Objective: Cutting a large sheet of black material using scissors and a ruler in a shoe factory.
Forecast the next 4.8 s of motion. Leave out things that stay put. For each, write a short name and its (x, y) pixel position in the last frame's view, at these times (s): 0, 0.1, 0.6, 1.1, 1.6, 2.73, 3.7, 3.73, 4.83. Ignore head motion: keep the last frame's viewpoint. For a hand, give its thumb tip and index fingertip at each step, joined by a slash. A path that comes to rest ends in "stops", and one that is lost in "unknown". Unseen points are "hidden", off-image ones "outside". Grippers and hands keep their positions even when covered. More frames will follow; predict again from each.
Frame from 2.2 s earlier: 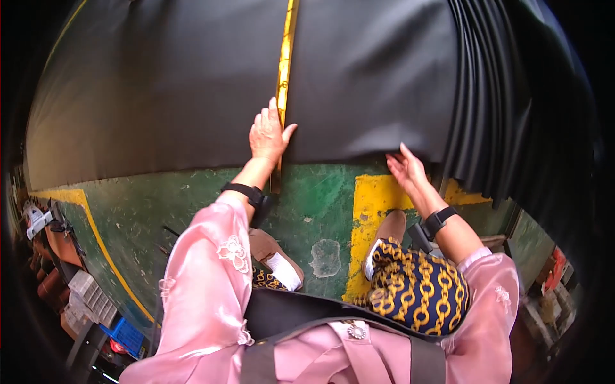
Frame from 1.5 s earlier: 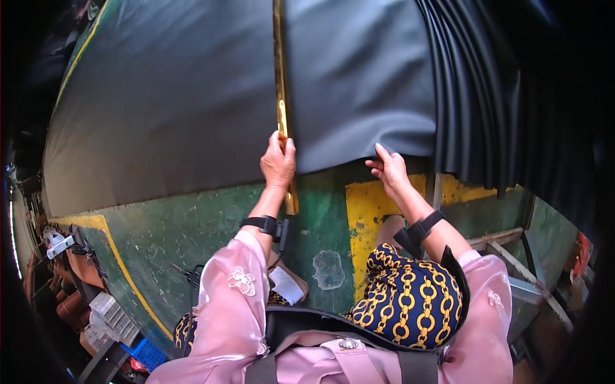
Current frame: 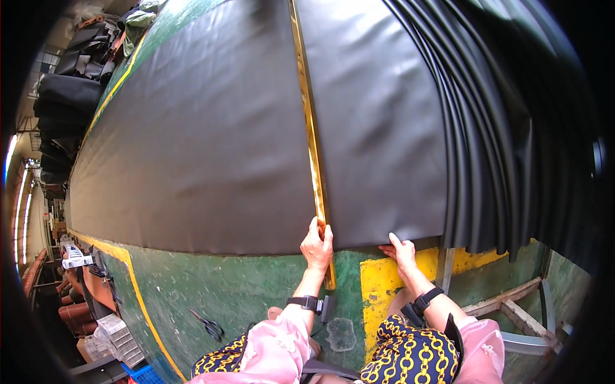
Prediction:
long gold metal ruler: (309, 120) (308, 118) (302, 113) (309, 149) (318, 157) (297, 164) stops
black-handled scissors: (209, 325) (209, 325) (209, 325) (209, 325) hidden hidden (228, 298) (238, 297) (345, 270)
large black leather sheet: (336, 125) (335, 123) (330, 121) (343, 158) (349, 167) (334, 156) (329, 161) (331, 164) (333, 150)
left hand: (327, 226)/(316, 217) (328, 233)/(317, 224) (321, 209)/(310, 200) (323, 190)/(308, 179) (331, 189)/(315, 182) (266, 232)/(263, 219) (232, 307)/(230, 302) (242, 307)/(240, 300) (353, 294)/(355, 276)
right hand: (390, 234)/(385, 238) (391, 233)/(386, 237) (391, 234)/(387, 238) (387, 229)/(380, 236) (387, 231)/(381, 237) (401, 228)/(399, 233) (379, 237)/(377, 242) (375, 238)/(373, 242) (352, 247)/(354, 253)

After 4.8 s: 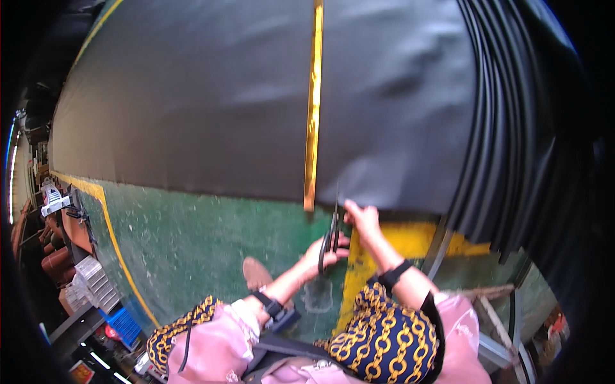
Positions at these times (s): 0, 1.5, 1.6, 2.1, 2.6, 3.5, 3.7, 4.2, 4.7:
black-handled scissors: (333, 228) (333, 225) (333, 224) (334, 220) (338, 194) (341, 142) (344, 144) (345, 138) (343, 153)
large black leather sheet: (346, 91) (338, 93) (338, 93) (341, 95) (341, 91) (337, 79) (337, 81) (334, 83) (341, 84)
left hand: (339, 256)/(343, 235) (338, 251)/(338, 228) (339, 251)/(340, 228) (337, 248)/(340, 223) (337, 229)/(340, 214) (341, 190)/(341, 177) (340, 200)/(337, 183) (340, 197)/(339, 180) (340, 203)/(340, 179)
right hand: (345, 204)/(346, 211) (344, 206)/(343, 209) (344, 207)/(342, 209) (345, 210)/(343, 213) (346, 210)/(344, 211) (343, 215)/(342, 216) (343, 221)/(343, 220) (345, 221)/(342, 219) (371, 163)/(362, 168)

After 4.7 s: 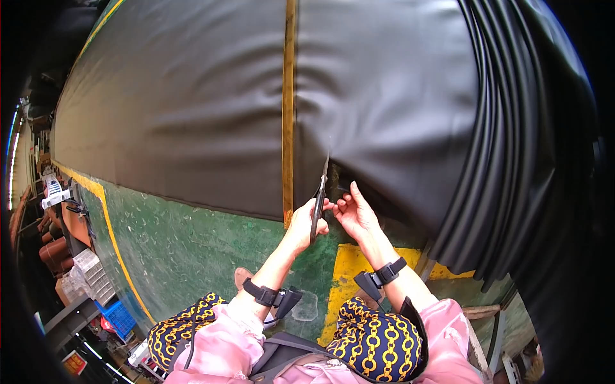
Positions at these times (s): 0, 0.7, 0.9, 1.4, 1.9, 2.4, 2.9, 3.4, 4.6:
black-handled scissors: (322, 190) (318, 190) (325, 190) (329, 191) (330, 183) (328, 166) (325, 126) (322, 92) outside
large black leather sheet: (332, 104) (327, 102) (332, 102) (342, 98) (338, 106) (338, 111) (339, 95) (338, 84) (354, 41)
left hand: (324, 226)/(325, 201) (326, 226)/(329, 201) (324, 226)/(326, 202) (330, 224)/(331, 201) (331, 220)/(331, 195) (326, 204)/(330, 179) (331, 165)/(329, 150) (333, 126)/(330, 116) outside
right hand: (357, 187)/(348, 191) (367, 208)/(370, 199) (358, 205)/(350, 195) (355, 165)/(356, 164) (350, 172)/(351, 170) (347, 173)/(346, 170) (346, 176)/(342, 168) (336, 174)/(335, 170) (348, 207)/(342, 202)

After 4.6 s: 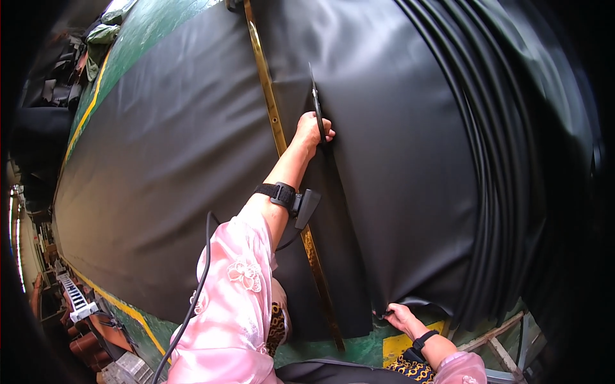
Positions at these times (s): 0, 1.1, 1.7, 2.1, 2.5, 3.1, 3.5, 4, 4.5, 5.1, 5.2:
black-handled scissors: (316, 101) (312, 58) (300, 33) (289, 14) outside outside outside (205, 132) (213, 143) (215, 154) (212, 159)
large black leather sheet: (356, 149) (321, 64) stops
left hand: (329, 126)/(326, 124) (323, 78)/(321, 78) (312, 45)/(309, 45) (299, 24)/(297, 24) (292, 6)/(291, 6) outside outside (213, 137)/(200, 127) (220, 150)/(204, 140) (215, 170)/(207, 163) (213, 175)/(205, 168)
right hand: (386, 309)/(379, 305) (365, 111)/(375, 91) (364, 132)/(377, 109) (363, 139)/(377, 116) (364, 142)/(378, 118) (365, 142)/(379, 121) (360, 141)/(375, 122) (360, 141)/(375, 118) (364, 129)/(379, 108) (415, 170)/(427, 149) (423, 178)/(434, 158)

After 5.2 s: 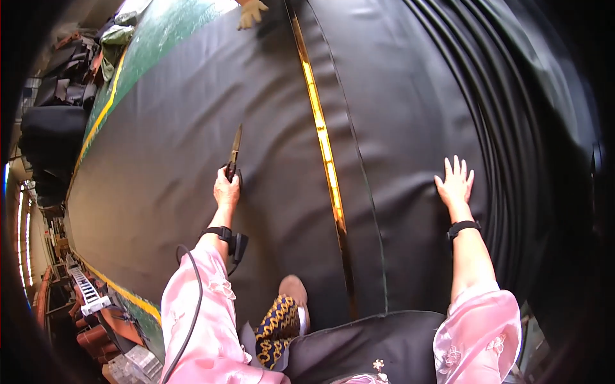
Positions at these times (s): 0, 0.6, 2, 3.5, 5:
black-handled scissors: (234, 158) (230, 373) outside (259, 364) (259, 364)
left hand: (236, 174)/(227, 168) outside outside outside outside
right hand: (437, 178)/(448, 159) (454, 381)/(457, 369) outside unknown

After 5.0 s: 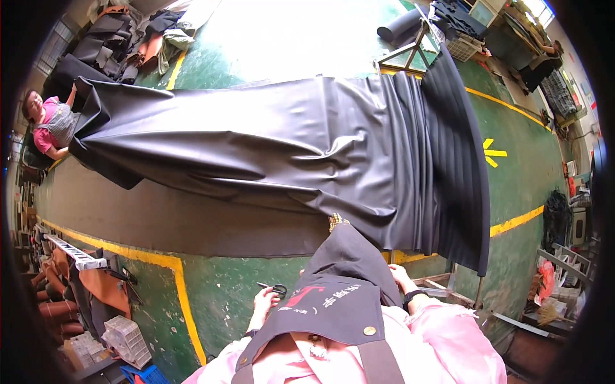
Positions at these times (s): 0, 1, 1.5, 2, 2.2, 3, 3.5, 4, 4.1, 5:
left hand: (272, 293)/(271, 287) (268, 291)/(267, 285) (272, 292)/(272, 286) (274, 292)/(274, 286) (274, 296)/(273, 289) (276, 296)/(271, 290) (274, 299)/(270, 293) (263, 304)/(262, 297) stops
right hand: (383, 268)/(383, 267) (382, 265)/(382, 264) (383, 264)/(383, 263) (386, 263)/(384, 262) (381, 257)/(379, 256) (315, 222)/(312, 222) (359, 231)/(356, 231) (379, 254)/(377, 252) (378, 255)/(377, 254) (378, 261)/(376, 259)

